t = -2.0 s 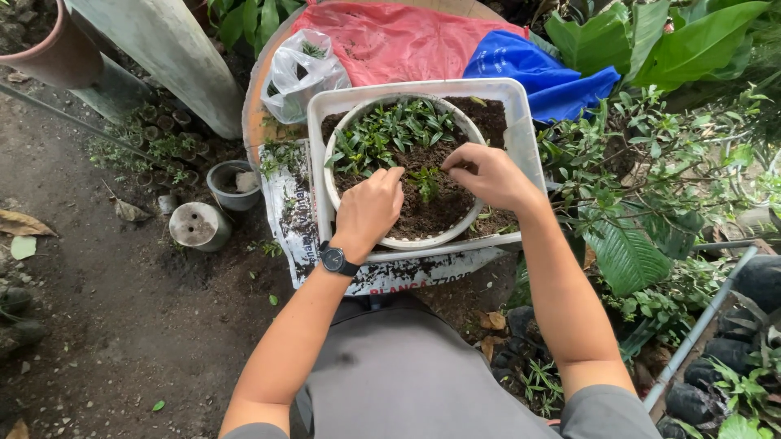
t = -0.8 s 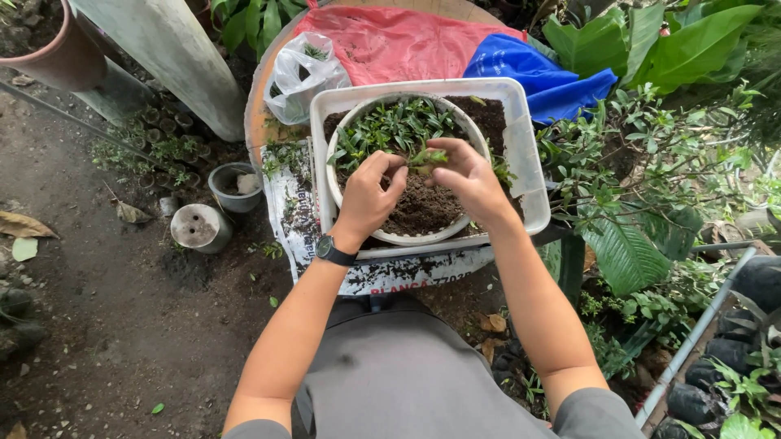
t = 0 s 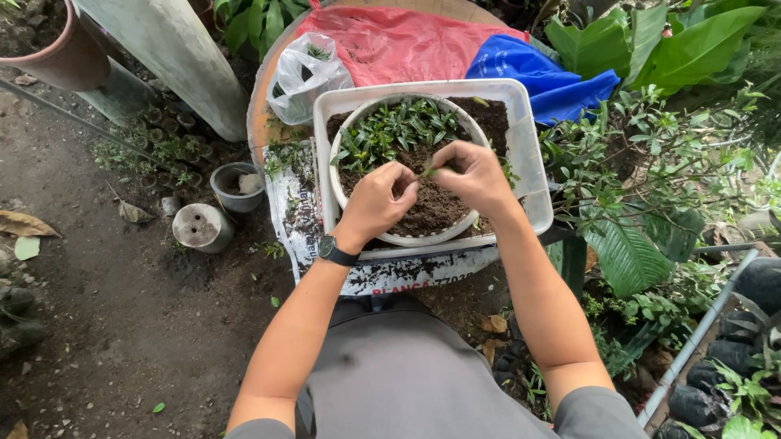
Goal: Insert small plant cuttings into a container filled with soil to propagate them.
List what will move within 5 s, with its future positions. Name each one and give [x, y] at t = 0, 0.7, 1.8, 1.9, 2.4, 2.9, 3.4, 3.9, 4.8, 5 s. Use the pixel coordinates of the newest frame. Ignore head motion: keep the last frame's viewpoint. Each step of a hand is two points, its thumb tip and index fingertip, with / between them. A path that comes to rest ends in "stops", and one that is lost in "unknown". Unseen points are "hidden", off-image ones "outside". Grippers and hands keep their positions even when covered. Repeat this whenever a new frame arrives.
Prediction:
leafy green plant cutting: [428, 171] [427, 166] [467, 129] [450, 130] [415, 131] [407, 140] [387, 137] [383, 141] hidden hidden
left hand: [415, 186]/[409, 183] [415, 179]/[412, 171] [224, 238]/[209, 226] [252, 215]/[245, 199] [383, 184]/[386, 171] [386, 180]/[383, 161] [385, 182]/[381, 162] [386, 183]/[381, 163] [395, 187]/[403, 168] [401, 191]/[404, 180]
right hand: [438, 173]/[435, 164] [424, 180]/[426, 159] [452, 138]/[451, 125] [439, 141]/[438, 129] [413, 138]/[420, 126] [402, 149]/[404, 134] [394, 150]/[391, 122] [397, 151]/[392, 128] [494, 131]/[493, 119] [518, 153]/[516, 141]

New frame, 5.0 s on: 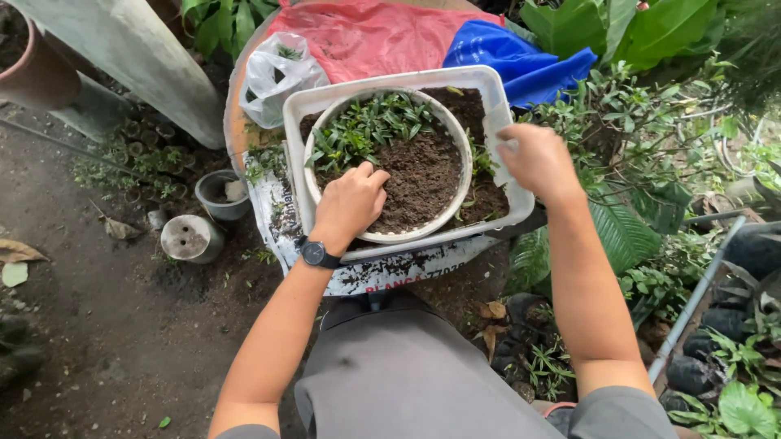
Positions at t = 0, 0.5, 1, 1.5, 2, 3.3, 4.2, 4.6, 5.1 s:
small green plant cutting: [481, 160] [476, 147] [455, 136] [371, 158] [375, 166] [360, 163] [380, 164] [376, 160] [378, 144]
left hand: [381, 190]/[383, 178] [378, 187]/[381, 178] [383, 182]/[387, 170] [380, 169]/[370, 159] [375, 174]/[372, 164] [369, 174]/[363, 171] [376, 178]/[365, 155] [373, 175]/[364, 162] [385, 186]/[371, 159]
right hand: [495, 142]/[493, 130] [484, 161]/[479, 149] [466, 129]/[462, 125] [391, 163]/[386, 145] [390, 173]/[388, 164] [455, 211]/[453, 210] [380, 187]/[385, 146] [385, 166]/[384, 154] [390, 149]/[384, 137]

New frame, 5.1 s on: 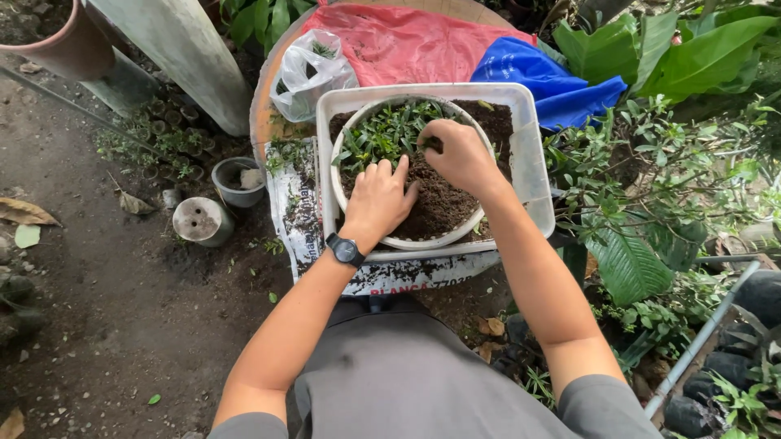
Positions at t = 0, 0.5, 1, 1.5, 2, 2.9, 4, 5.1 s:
small green plant cutting: [417, 144] [407, 144] [402, 145] [397, 143] hidden hidden hidden hidden
pale-leaved plant cutting: [470, 158] [470, 158] [470, 158] [470, 158] [470, 158] [470, 158] [470, 158] [425, 136]
left hand: [416, 187]/[405, 159] [414, 181]/[403, 153] [414, 179]/[397, 159] [412, 181]/[398, 166] [405, 185]/[397, 174] [424, 192]/[429, 170] [431, 194]/[425, 181] [422, 188]/[411, 154]
right hand: [427, 151]/[422, 138] [416, 148]/[413, 139] [411, 151]/[406, 140] [409, 153]/[404, 135] [409, 153]/[404, 139] [511, 158]/[514, 159] [535, 185]/[530, 173] [424, 143]/[423, 134]

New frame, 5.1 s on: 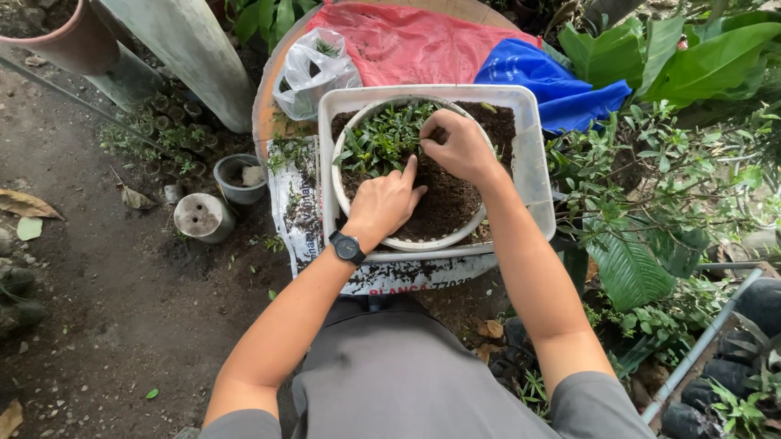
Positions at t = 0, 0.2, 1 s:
pale-leaved plant cutting: [427, 138] [425, 138] [413, 145]

